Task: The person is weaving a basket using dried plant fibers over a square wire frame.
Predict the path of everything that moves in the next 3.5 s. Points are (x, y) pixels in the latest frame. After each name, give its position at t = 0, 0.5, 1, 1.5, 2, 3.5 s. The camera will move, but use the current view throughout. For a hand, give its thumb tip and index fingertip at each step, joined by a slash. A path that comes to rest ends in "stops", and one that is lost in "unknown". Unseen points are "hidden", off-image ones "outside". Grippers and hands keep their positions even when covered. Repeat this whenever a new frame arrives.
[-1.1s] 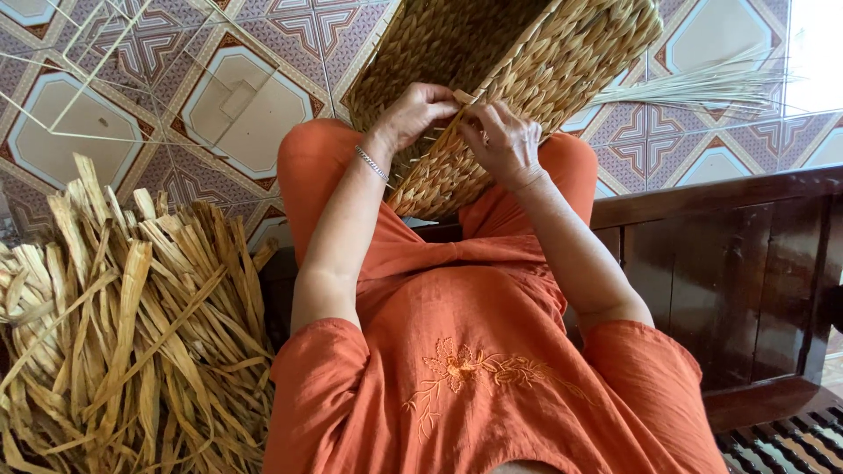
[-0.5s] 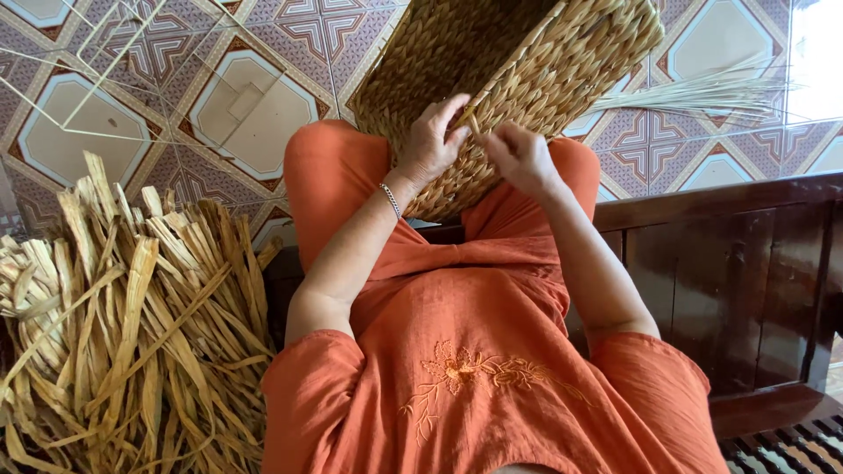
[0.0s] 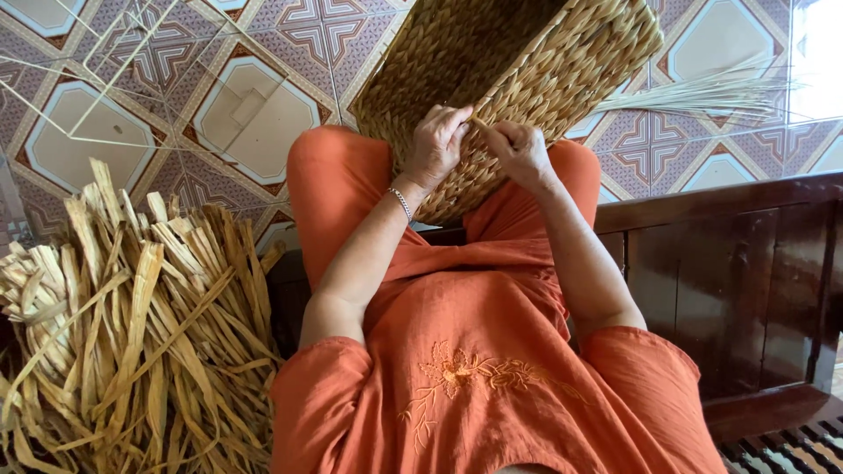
dried fiber weaving strand: (479, 124) (474, 112) (472, 100) (464, 104) (467, 108) (465, 115)
left hand: (464, 126)/(470, 108) (466, 111)/(468, 112) (460, 97)/(459, 70) (451, 99)/(462, 92) (457, 113)/(459, 102) (456, 117)/(459, 101)
right hand: (490, 130)/(493, 149) (492, 99)/(491, 110) (471, 117)/(479, 83) (478, 119)/(482, 81) (476, 118)/(488, 84) (477, 122)/(479, 122)

